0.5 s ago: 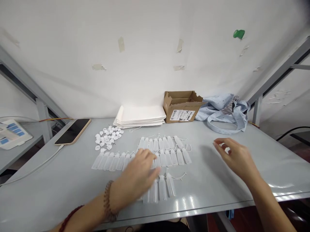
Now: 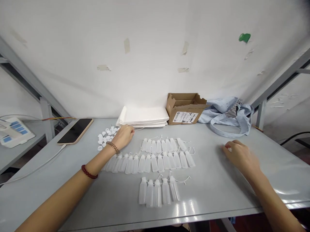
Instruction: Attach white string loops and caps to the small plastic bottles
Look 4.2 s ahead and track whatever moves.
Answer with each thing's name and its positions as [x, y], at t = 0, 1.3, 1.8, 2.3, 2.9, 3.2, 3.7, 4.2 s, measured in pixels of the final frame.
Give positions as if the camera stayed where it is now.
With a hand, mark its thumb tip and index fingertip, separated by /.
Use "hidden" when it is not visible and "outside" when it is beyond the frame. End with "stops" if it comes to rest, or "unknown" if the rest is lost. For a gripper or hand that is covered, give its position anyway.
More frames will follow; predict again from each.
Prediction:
small translucent plastic bottle: hidden [152, 147] [156, 154] [155, 155] [186, 186] [181, 189] [182, 189] [182, 187]
white string loop: [138, 129] [146, 133] [158, 139] [158, 139] [186, 171] [184, 179] [184, 176] [190, 176]
left hand: [134, 133]/[135, 135] [144, 143]/[145, 140] [150, 150]/[155, 149] [154, 161]/[157, 141] [190, 197]/[181, 178] [185, 199]/[176, 185] [187, 202]/[177, 183] [147, 138]/[149, 136]
right hand: [224, 146]/[225, 150] [160, 149]/[158, 151] [155, 159]/[152, 154] [155, 154]/[154, 144] [194, 174]/[188, 179] [190, 179]/[190, 189] [190, 179]/[182, 178] [179, 145]/[176, 148]

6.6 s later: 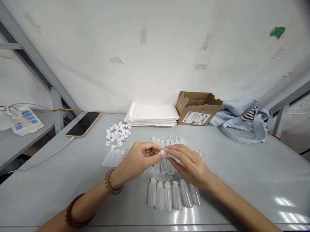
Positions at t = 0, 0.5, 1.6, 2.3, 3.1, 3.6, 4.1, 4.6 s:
small translucent plastic bottle: [170, 154] [169, 156] [171, 157] [171, 158] [198, 129] stops
small white bottle cap: [162, 153] [162, 157] [164, 156] [164, 156] [191, 127] [192, 130] stops
left hand: [165, 154]/[165, 155] [164, 160]/[162, 162] [163, 150]/[155, 170] [164, 155]/[158, 167] [150, 140]/[149, 130] stops
right hand: [172, 158]/[165, 152] [178, 159]/[165, 153] [173, 160]/[171, 159] [172, 159]/[171, 163] [195, 128]/[196, 128] [181, 140]/[177, 137] [181, 140]/[179, 138] [183, 141]/[181, 138]

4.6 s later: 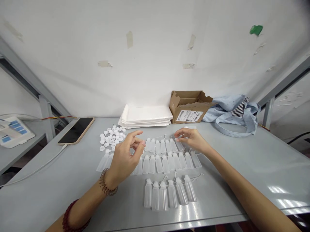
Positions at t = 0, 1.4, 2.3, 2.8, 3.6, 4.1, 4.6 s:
small translucent plastic bottle: [179, 144] [179, 144] [179, 135] [162, 152] [160, 158] [161, 150] [162, 156]
small white bottle cap: hidden hidden [125, 136] [150, 141] [154, 148] [153, 146] [155, 151]
left hand: [143, 142]/[142, 133] [138, 137]/[136, 129] [127, 137]/[127, 139] [152, 143]/[153, 141] [156, 147]/[157, 149] [156, 146]/[156, 146] [156, 153]/[159, 151]
right hand: [177, 139]/[175, 137] [182, 150]/[173, 137] [183, 141]/[175, 130] [170, 158]/[156, 148] [169, 162]/[153, 156] [175, 158]/[158, 154] [164, 161]/[158, 154]

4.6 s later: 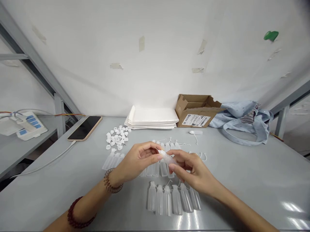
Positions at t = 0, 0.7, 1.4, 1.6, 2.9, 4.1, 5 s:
small translucent plastic bottle: [168, 159] [168, 161] [169, 160] [169, 161] [180, 168] [204, 140] [204, 140]
small white bottle cap: [161, 153] [161, 154] [162, 156] [162, 158] [172, 168] [199, 137] [199, 137]
left hand: [163, 156]/[166, 154] [163, 159]/[165, 145] [163, 155]/[159, 167] [165, 157]/[161, 168] [168, 170]/[173, 165] [133, 136]/[136, 133] [135, 134]/[137, 131]
right hand: [170, 165]/[164, 157] [171, 162]/[171, 155] [173, 166]/[168, 164] [175, 159]/[172, 162] [174, 160]/[173, 167] [179, 147]/[178, 145] [178, 145]/[174, 140]

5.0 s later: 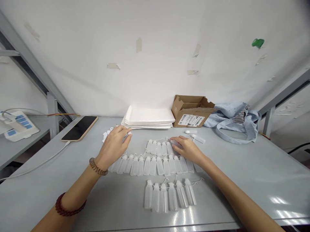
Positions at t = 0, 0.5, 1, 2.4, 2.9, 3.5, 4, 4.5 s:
small translucent plastic bottle: [176, 145] [172, 146] [167, 159] [169, 163] [171, 162] [167, 165] [171, 166] [172, 166]
small white bottle cap: [129, 133] [156, 150] [160, 156] [161, 160] [163, 159] [160, 163] [163, 166] [163, 165]
left hand: [131, 134]/[134, 131] [157, 152]/[159, 146] [161, 156]/[162, 156] [164, 160]/[165, 163] [161, 154]/[163, 161] [159, 153]/[152, 173] [165, 168]/[162, 172] [165, 165]/[158, 180]
right hand: [174, 144]/[170, 140] [170, 149]/[165, 142] [165, 164]/[161, 157] [164, 168]/[162, 159] [166, 165]/[166, 160] [163, 169]/[164, 158] stops

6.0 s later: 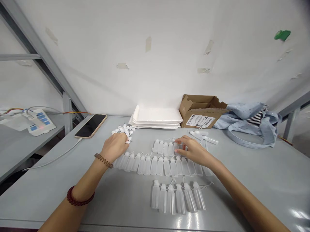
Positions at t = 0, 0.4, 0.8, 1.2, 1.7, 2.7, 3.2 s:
small translucent plastic bottle: [177, 149] [177, 148] [180, 145] [183, 140] [171, 154] [174, 164] [176, 165]
small white bottle cap: hidden [127, 141] [129, 138] [146, 134] [164, 147] [167, 163] [167, 164]
right hand: [176, 149]/[175, 143] [177, 147]/[174, 142] [181, 146]/[175, 142] [181, 140]/[176, 133] [171, 156]/[168, 146] [168, 169]/[172, 164] [168, 171]/[171, 165]

